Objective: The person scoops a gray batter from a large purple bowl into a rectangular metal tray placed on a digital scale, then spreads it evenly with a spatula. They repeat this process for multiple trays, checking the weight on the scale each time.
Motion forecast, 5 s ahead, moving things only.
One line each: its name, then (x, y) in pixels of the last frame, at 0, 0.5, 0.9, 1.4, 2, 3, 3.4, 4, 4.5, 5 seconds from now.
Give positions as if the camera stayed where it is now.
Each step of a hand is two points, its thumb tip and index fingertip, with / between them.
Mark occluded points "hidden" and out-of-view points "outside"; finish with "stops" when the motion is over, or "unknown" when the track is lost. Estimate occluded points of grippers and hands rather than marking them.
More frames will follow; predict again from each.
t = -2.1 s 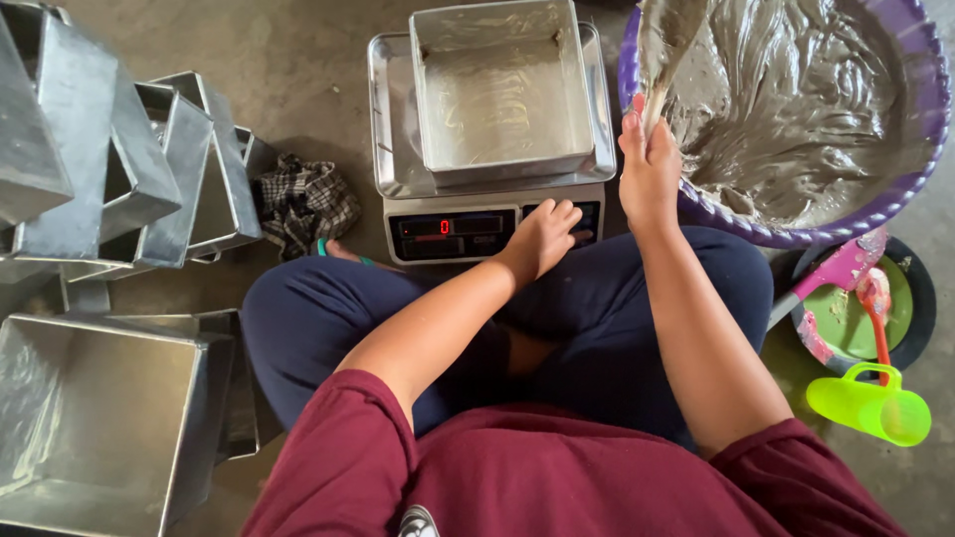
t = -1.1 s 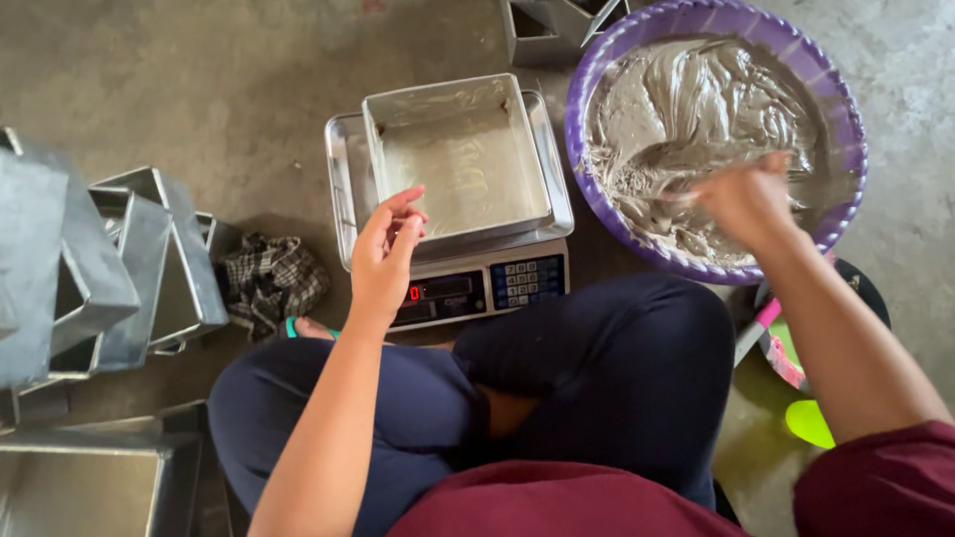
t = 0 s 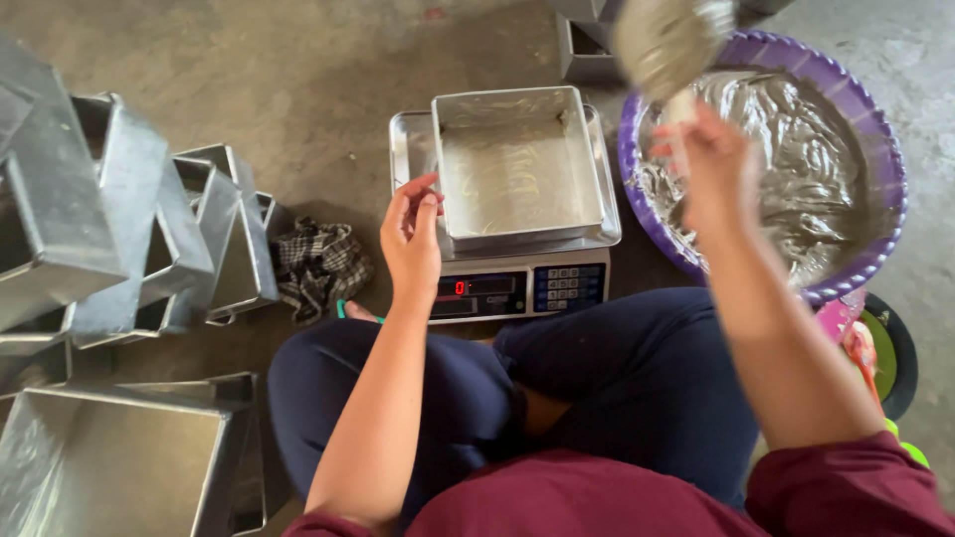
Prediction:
white plastic paddle spatula: (675, 75) (612, 102) (716, 248) (670, 175) (683, 172) (682, 180) (681, 183) stops
black-and-white checkered cloth: (319, 265) (319, 265) (319, 265) (319, 265) (319, 265) (319, 265) (319, 265) (319, 265) (315, 263) (319, 191)
left hand: (430, 198)/(434, 179) (444, 209)/(449, 193) (603, 242)/(609, 227) (651, 172)/(613, 174) (613, 149)/(627, 161) (620, 225)/(685, 146) (639, 208)/(622, 193) (349, 220)/(332, 192) (341, 238)/(323, 217) (363, 222)/(321, 192)
right hand: (687, 123)/(681, 101) (636, 162)/(628, 155) (748, 249)/(747, 249) (696, 165)/(697, 159) (693, 145)/(711, 137) (712, 136)/(711, 139) (678, 152)/(668, 139) (369, 216)/(358, 200) (348, 249)/(357, 248) (333, 204)/(344, 176)

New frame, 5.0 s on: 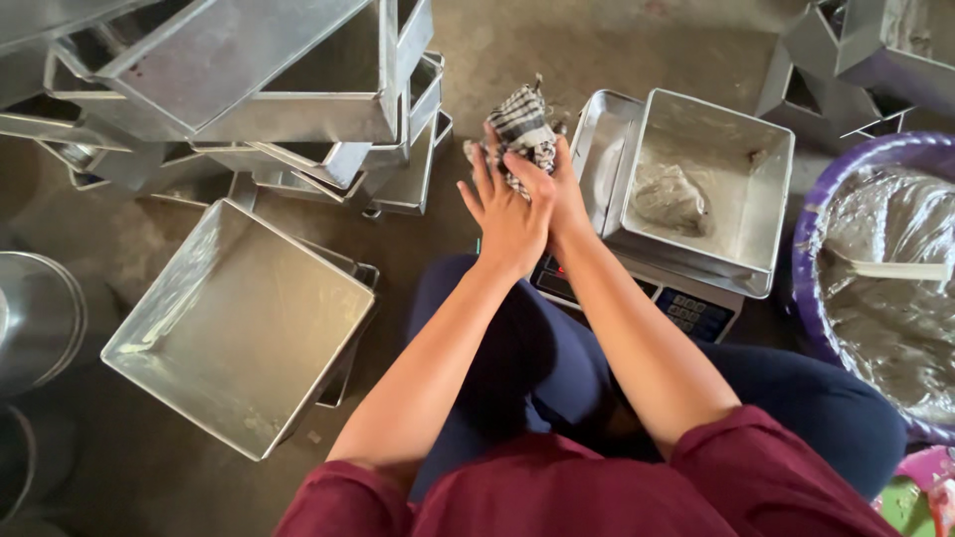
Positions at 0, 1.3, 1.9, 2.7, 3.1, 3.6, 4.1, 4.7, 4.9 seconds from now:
white plastic paddle spatula: (883, 270) (883, 270) (868, 272) (854, 275) (886, 287) (829, 272) outside (888, 322) (870, 333)
black-and-white checkered cloth: (522, 137) (483, 165) (496, 198) stops
left hand: (552, 183)/(512, 139) (488, 166)/(478, 162) (657, 176)/(648, 141) (829, 338)/(837, 313) (827, 336)/(837, 309) (824, 339)/(834, 313) (763, 330)/(775, 308) (790, 326)/(799, 302) (817, 326)/(825, 302)
right hand: (523, 155)/(534, 132) (512, 166)/(483, 188) (850, 238)/(861, 222) (890, 308)/(892, 319) (930, 319)/(916, 314) (843, 299)/(827, 300) outside (922, 248)/(908, 244) (899, 356)/(893, 359)

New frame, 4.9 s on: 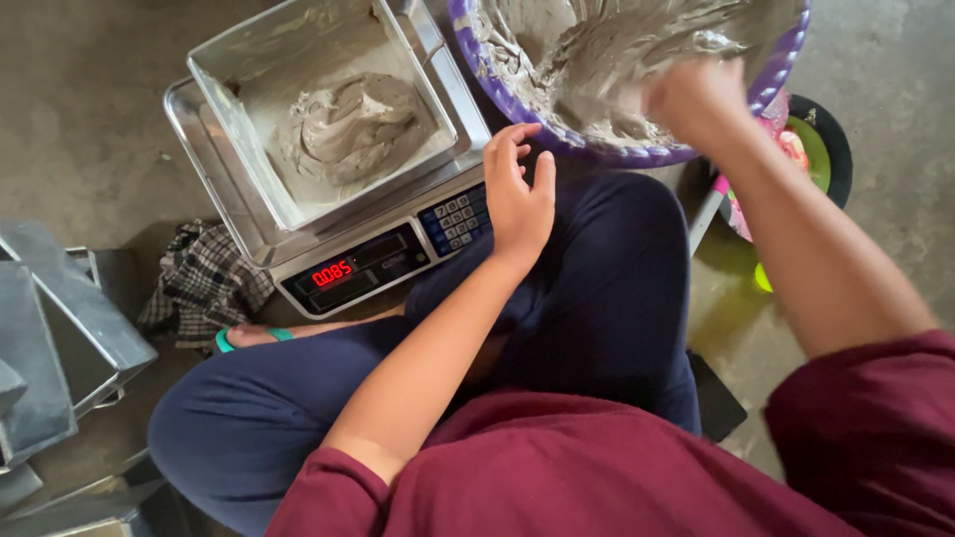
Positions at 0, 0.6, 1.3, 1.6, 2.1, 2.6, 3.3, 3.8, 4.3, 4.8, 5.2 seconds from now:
white plastic paddle spatula: (624, 98) (581, 101) outside (337, 64) (625, 100) (606, 88) (566, 85) outside (270, 56) (620, 85) (625, 81)
left hand: (547, 157)/(535, 131) (546, 161)/(536, 133) (526, 164)/(510, 141) (518, 160)/(491, 145) (523, 171)/(507, 149) (520, 173)/(506, 148) (505, 199)/(493, 175) (278, 202)/(265, 184) (270, 217)/(255, 203) stops
right hand: (656, 101)/(657, 105) (612, 111)/(618, 104) (505, 43)/(491, 28) (398, 92)/(387, 72) (654, 89)/(671, 89) (642, 89)/(630, 101) (604, 93)/(599, 98) (511, 33)/outside (360, 90)/(327, 83) (657, 79)/(663, 66) (667, 79)/(662, 72)

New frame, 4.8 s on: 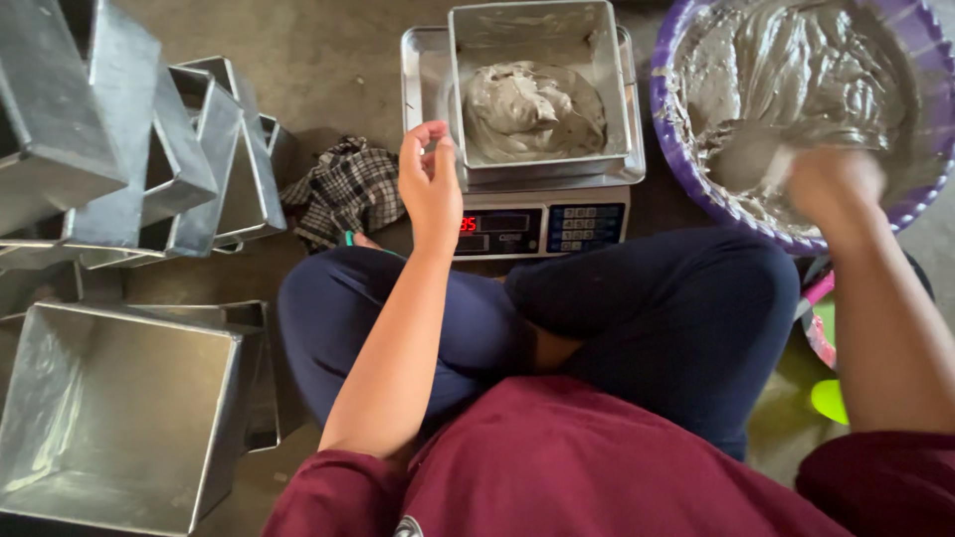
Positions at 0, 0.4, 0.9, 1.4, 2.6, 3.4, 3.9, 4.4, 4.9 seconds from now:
white plastic paddle spatula: (758, 161) (760, 160) (711, 144) (769, 19) (615, 32) (783, 131) (723, 106) (701, 112) (568, 81)
left hand: (447, 144)/(443, 129) (445, 147)/(443, 132) (450, 143)/(450, 131) (465, 146)/(463, 134) (455, 142)/(457, 132) (631, 148)/(633, 137) (637, 174)/(641, 165) (525, 159)/(528, 151) (434, 142)/(435, 132)
right hand: (792, 168)/(800, 160) (799, 172)/(794, 166) (736, 155)/(735, 152) (763, 73)/(773, 55) (629, 90)/(612, 76) (798, 131)/(797, 117) (769, 119)/(749, 114) (738, 137)/(729, 133) (614, 115)/(615, 89)

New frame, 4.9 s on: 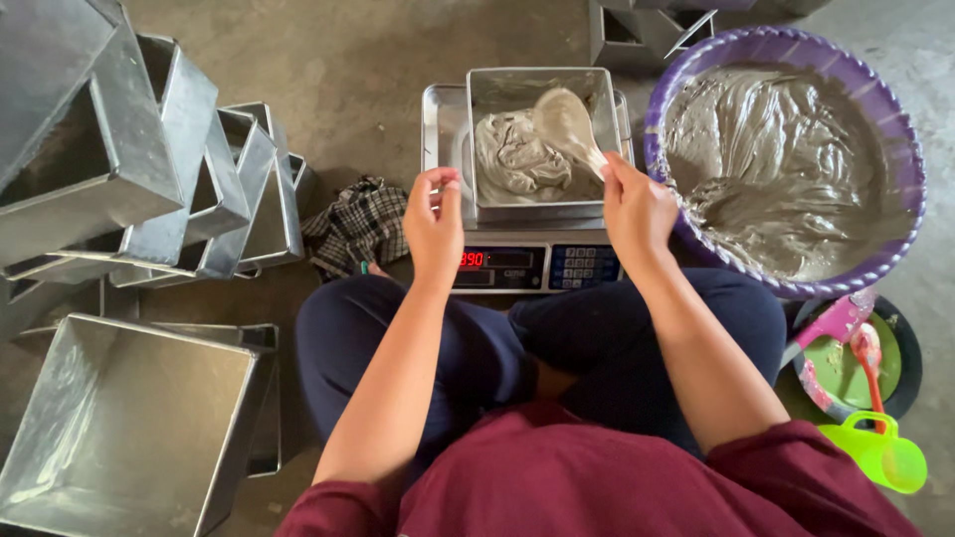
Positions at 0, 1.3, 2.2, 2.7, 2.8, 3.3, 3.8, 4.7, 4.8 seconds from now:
white plastic paddle spatula: (573, 133) (670, 140) (546, 168) (591, 184) (600, 187) (590, 184) (571, 135) (572, 115) (538, 136)
left hand: (452, 179)/(453, 171) (455, 189)/(456, 181) (465, 188)/(469, 181) (465, 190)/(467, 182) (468, 189)/(470, 182) (466, 190)/(468, 183) (479, 191)/(481, 185) (487, 187)/(491, 181) (486, 186)/(490, 180)
right hand: (613, 164)/(615, 142) (713, 170)/(712, 153) (571, 181)/(563, 168) (631, 187)/(621, 178) (638, 181)/(631, 175) (619, 187)/(618, 179) (607, 147)/(604, 143) (605, 131)/(604, 129) (578, 160)/(571, 153)

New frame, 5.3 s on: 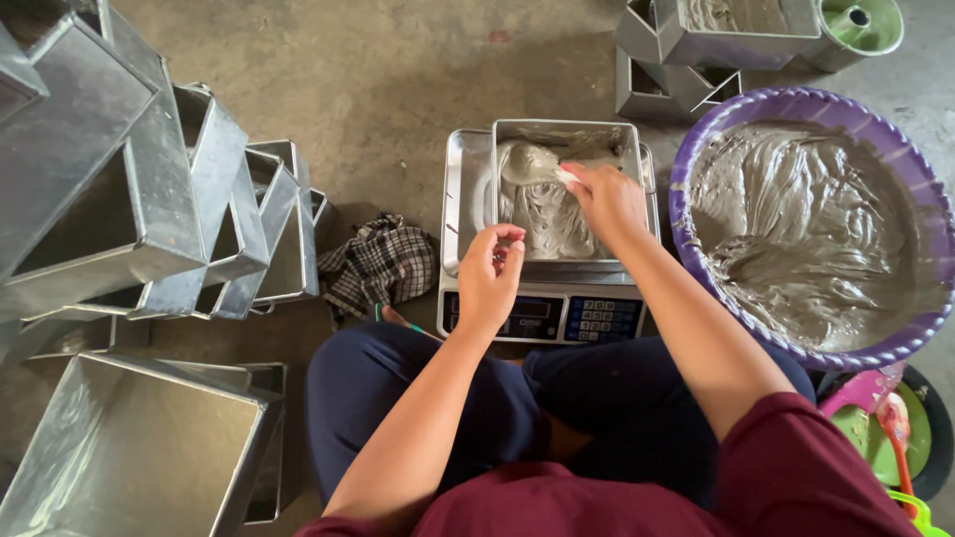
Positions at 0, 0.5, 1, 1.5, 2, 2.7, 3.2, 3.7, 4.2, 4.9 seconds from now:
white plastic paddle spatula: (540, 167) (542, 157) (559, 244) (552, 165) (573, 199) (586, 163) (601, 189) (622, 224) (615, 212) (630, 221)
left hand: (521, 244)/(521, 234) (520, 243)/(520, 233) (504, 233)/(508, 225) (502, 236)/(504, 227) (505, 236)/(508, 227) (502, 236)/(506, 228) (504, 235)/(509, 229) (501, 237)/(506, 230) (500, 237)/(504, 230) (497, 241)/(491, 226)
right hand: (569, 184)/(563, 166) (564, 175)/(562, 164) (585, 249)/(576, 236) (587, 180)/(579, 164) (612, 207)/(600, 193) (621, 174)/(611, 162) (641, 200)/(629, 189) (664, 233)/(654, 219) (647, 229)/(650, 222) (666, 218)/(673, 220)

